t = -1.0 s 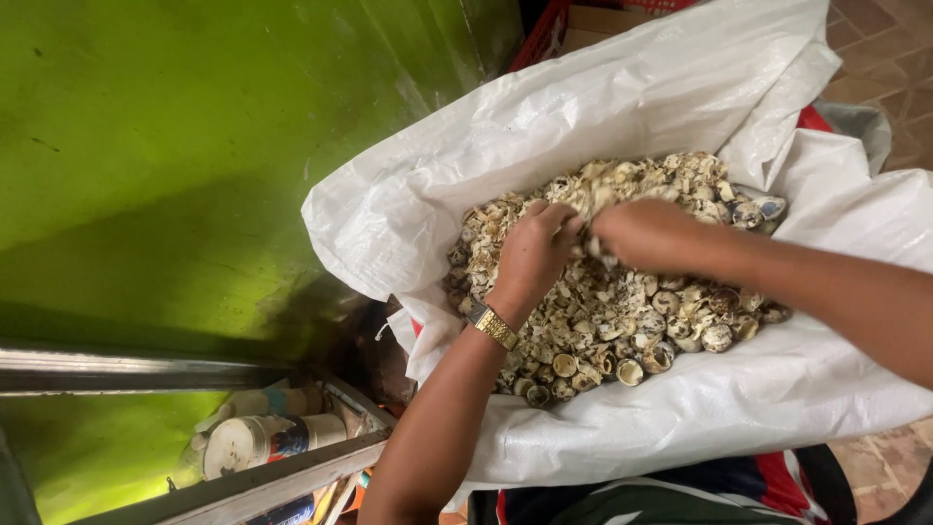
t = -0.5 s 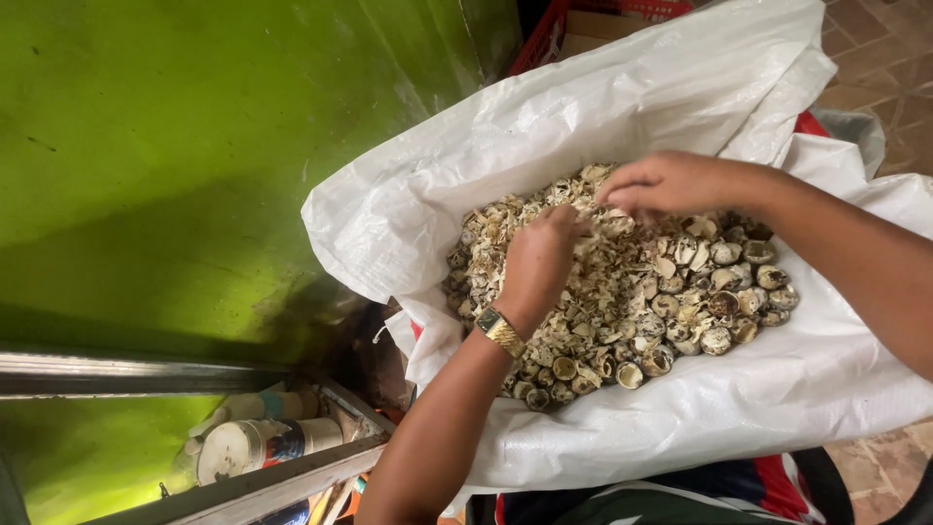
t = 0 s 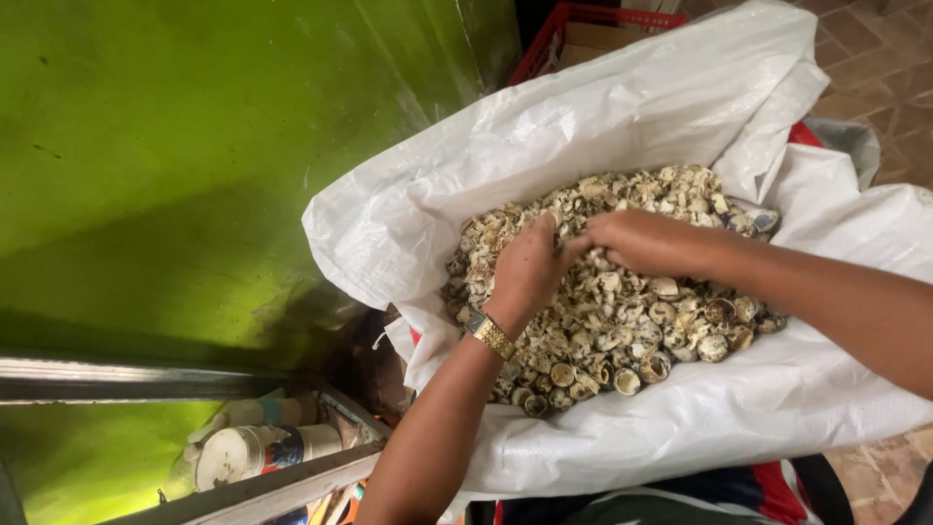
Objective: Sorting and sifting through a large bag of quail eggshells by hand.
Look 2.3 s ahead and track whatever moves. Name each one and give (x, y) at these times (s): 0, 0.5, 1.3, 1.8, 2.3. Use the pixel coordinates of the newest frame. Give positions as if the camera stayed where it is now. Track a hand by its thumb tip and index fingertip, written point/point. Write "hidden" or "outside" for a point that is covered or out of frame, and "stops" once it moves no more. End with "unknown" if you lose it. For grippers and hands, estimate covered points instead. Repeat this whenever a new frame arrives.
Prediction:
left hand: (584, 248)/(559, 251) (564, 216)/(553, 242) (580, 238)/(583, 237) (603, 274)/(611, 265) (543, 225)/(552, 213)
right hand: (614, 257)/(578, 248) (610, 226)/(580, 200) (623, 191)/(601, 187) (681, 262)/(696, 243) (618, 236)/(608, 221)

